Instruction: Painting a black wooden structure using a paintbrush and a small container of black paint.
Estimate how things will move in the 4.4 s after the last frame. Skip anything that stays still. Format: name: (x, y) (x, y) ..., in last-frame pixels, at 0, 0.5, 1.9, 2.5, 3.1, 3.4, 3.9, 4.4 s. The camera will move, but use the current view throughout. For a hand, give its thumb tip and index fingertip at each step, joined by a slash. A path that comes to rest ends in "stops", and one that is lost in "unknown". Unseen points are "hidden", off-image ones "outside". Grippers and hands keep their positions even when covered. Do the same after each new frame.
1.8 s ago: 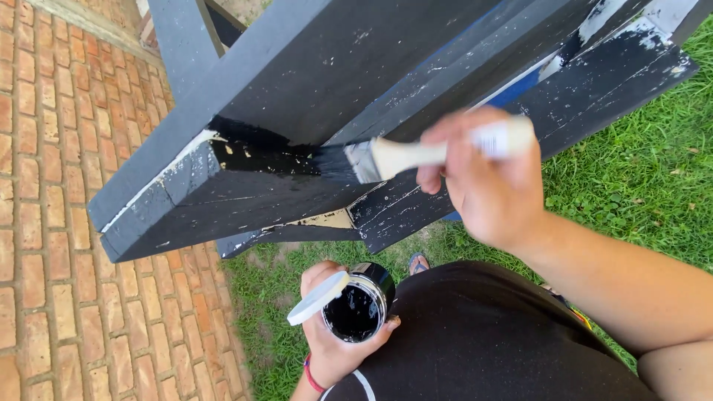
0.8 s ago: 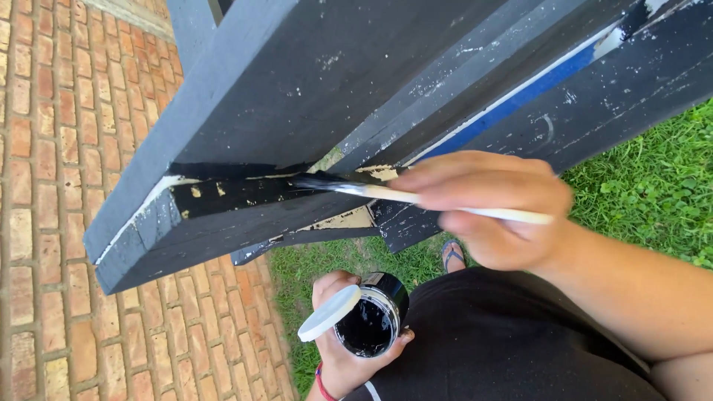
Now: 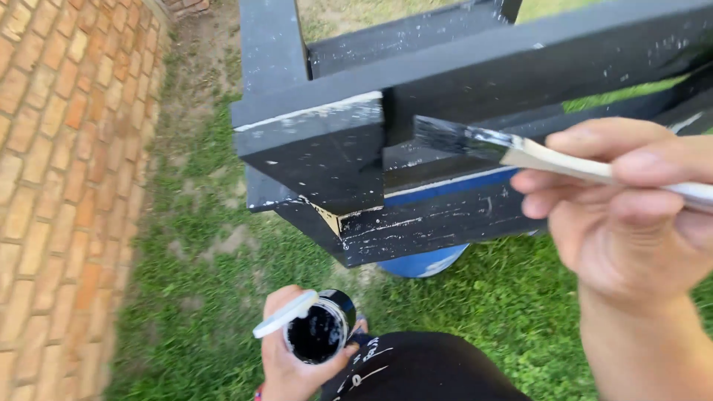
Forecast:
white-handled paintbrush: (563, 164) (329, 128) (139, 149) (527, 39) (430, 77) (252, 133) (355, 85) (265, 127)
jar of black paint with white flip lid: (319, 326) (226, 316) (196, 292) (186, 283) (198, 273) (203, 269) stops
left hand: (353, 342)/(314, 297) (253, 338)/(229, 280) (222, 315)/(201, 255) (213, 299)/(190, 240) (225, 296)/(208, 232) (226, 289)/(210, 228) (224, 301)/(213, 229) (226, 303)/(211, 227)
right hand: (663, 203)/(626, 166) (323, 76)/(353, 67) (139, 129)/(150, 129) outside/(528, 8) (410, 40)/(441, 54) (225, 115)/(278, 109) (323, 63)/(377, 64) (228, 98)/(296, 104)

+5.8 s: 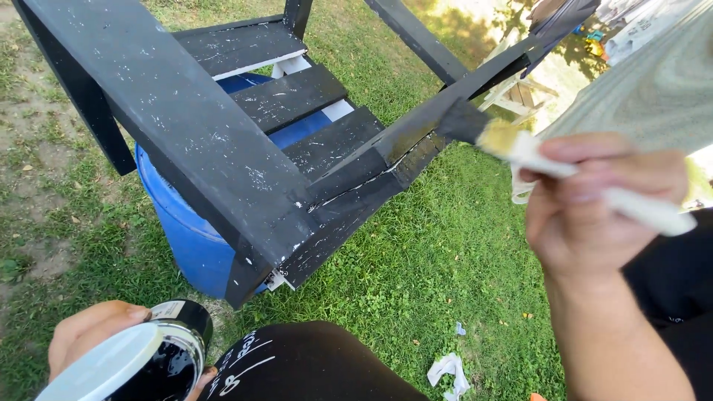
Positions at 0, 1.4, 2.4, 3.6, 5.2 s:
white-handled paintbrush: (551, 165) (564, 99) (575, 124) (550, 134) (582, 84)
jar of black paint with white flip lid: (165, 353) (165, 352) (172, 339) (170, 341) (160, 338)
left hand: (208, 372)/(148, 295) (205, 377)/(153, 294) (191, 376)/(154, 288) (153, 345)/(149, 295) (64, 341)/(72, 298)
right hand: (579, 193)/(569, 188) (589, 65)/(595, 89) (598, 118)/(611, 121) (540, 125)/(555, 123) (592, 73)/(602, 58)

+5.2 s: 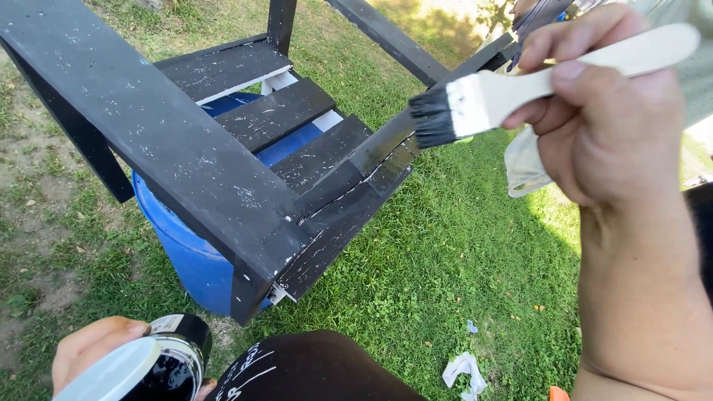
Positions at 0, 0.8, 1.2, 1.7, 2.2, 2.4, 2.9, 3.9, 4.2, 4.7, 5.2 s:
white-handled paintbrush: (540, 84) (479, 168) (592, 139) (433, 291) (358, 287) (371, 283) (384, 287) (342, 299) (383, 310) (345, 243) (369, 297)
jar of black paint with white flip lid: (165, 363) (164, 393) outside outside outside outside outside outside outside (182, 400) outside
left hand: (70, 374)/(75, 331) outside/(146, 338) outside/(131, 357) outside/(141, 371) outside/(146, 379) outside/(154, 374) outside/(153, 368) outside/(148, 365) outside/(146, 366) outside/(161, 362) outside/(157, 366)
right hand: (547, 73)/(556, 58) (446, 180)/(481, 151) (642, 211)/(600, 164) (450, 312)/(448, 295) (364, 293)/(358, 278) (380, 283)/(371, 264) (390, 292)/(381, 274) (345, 306)/(341, 287) (379, 301)/(375, 287) (345, 237)/(344, 223) (365, 308)/(367, 279)

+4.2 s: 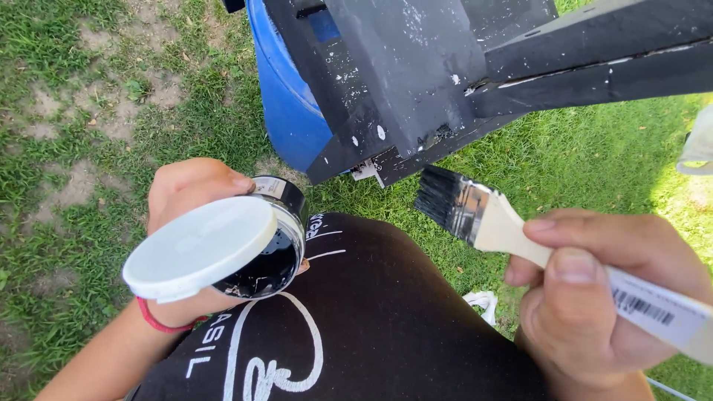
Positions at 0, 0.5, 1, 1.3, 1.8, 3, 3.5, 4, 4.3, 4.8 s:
white-handled paintbrush: (551, 254) (578, 139) (562, 233) (521, 215) (490, 204) (578, 190) (519, 209) (459, 210) (463, 190) (516, 171)
jar of black paint with white flip lid: (258, 239) (273, 239) (267, 245) (264, 245) (265, 248) (266, 245) (262, 243) (262, 249) (273, 252) (264, 271)
left hand: (292, 269)/(246, 188) (305, 272)/(261, 190) (299, 277)/(256, 193) (299, 276)/(252, 196) (290, 278)/(250, 200) (301, 272)/(254, 198) (299, 271)/(250, 195) (309, 272)/(249, 192) (315, 276)/(262, 197) (312, 295)/(254, 213)
right hand: (559, 242)/(546, 218) (608, 129)/(582, 106) (565, 250)/(558, 206) (518, 222)/(507, 187) (497, 223)/(494, 196) (585, 156)/(561, 144) (528, 196)/(515, 174) (460, 216)/(460, 205) (462, 202)/(464, 200) (537, 167)/(514, 162)

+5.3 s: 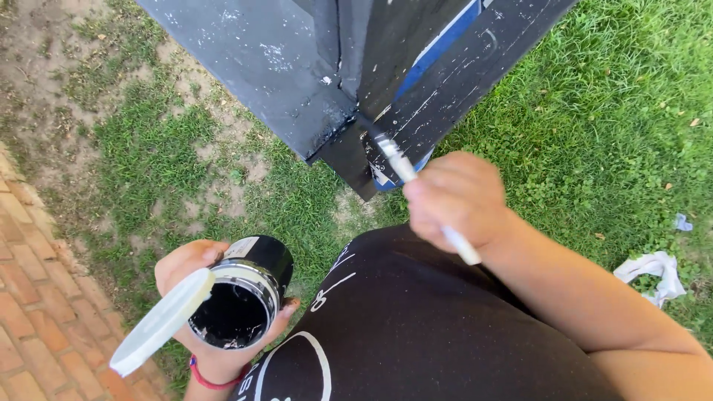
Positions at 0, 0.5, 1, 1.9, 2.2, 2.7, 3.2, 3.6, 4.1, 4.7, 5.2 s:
white-handled paintbrush: (418, 187) (390, 205) (406, 168) (419, 150) (419, 138) (418, 171) (433, 179) (430, 167) (478, 222) (428, 331) (474, 314)
jar of black paint with white flip lid: (238, 294) (220, 303) (224, 297) (371, 341) (411, 379) (427, 397) (360, 364) (298, 386) (302, 318) (323, 311) (300, 287)
left hand: (294, 304)/(219, 256) (279, 310)/(193, 266) (290, 306)/(193, 258) (427, 323)/(330, 317) (457, 349)/(369, 372) (471, 362)/(380, 380) (413, 357)/(325, 334) (351, 377)/(268, 355) (351, 327)/(283, 285) (330, 293)/(281, 288) (323, 281)/(267, 267)
right hand: (417, 191)/(410, 198) (395, 221)/(389, 220) (399, 192)/(397, 184) (412, 152)/(413, 149) (412, 133)/(411, 141) (412, 178)/(415, 169) (418, 176)/(430, 161) (418, 171)/(430, 156) (477, 232)/(474, 212) (416, 352)/(415, 331) (494, 348)/(495, 308)

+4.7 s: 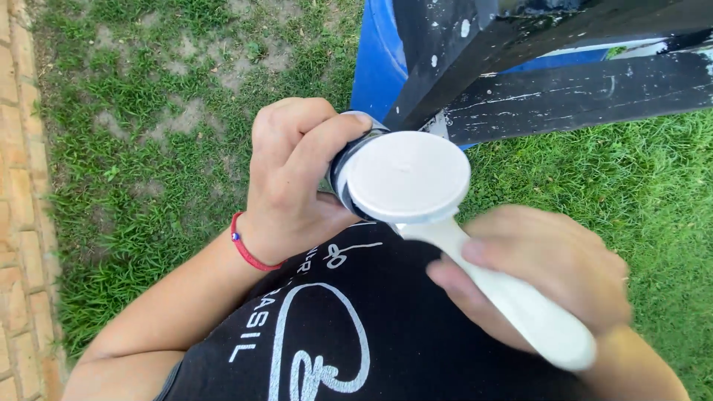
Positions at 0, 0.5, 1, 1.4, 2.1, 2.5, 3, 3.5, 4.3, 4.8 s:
white-handled paintbrush: (468, 254) (557, 253) (617, 132) (607, 142) (551, 123) (569, 120) (533, 124) (525, 119) (518, 144) (456, 146)
jar of black paint with white flip lid: (373, 176) (355, 144) (325, 150) (316, 151) (319, 152) (312, 155) (309, 153) (311, 152) (299, 151) (296, 155)
left hand: (387, 166)/(358, 121) (377, 155)/(340, 98) (355, 172)/(320, 110) (350, 173)/(309, 112) (355, 177)/(314, 112) (350, 177)/(308, 113) (350, 175)/(310, 107) (351, 174)/(311, 104) (342, 175)/(296, 107) (338, 178)/(291, 109)
right hand: (435, 267)/(459, 245) (558, 290)/(589, 255) (645, 156)/(632, 133) (627, 168)/(622, 142) (562, 141)/(550, 122) (584, 133)/(575, 115) (535, 142)/(536, 124) (519, 133)/(514, 122) (500, 170)/(506, 153) (446, 153)/(450, 141)

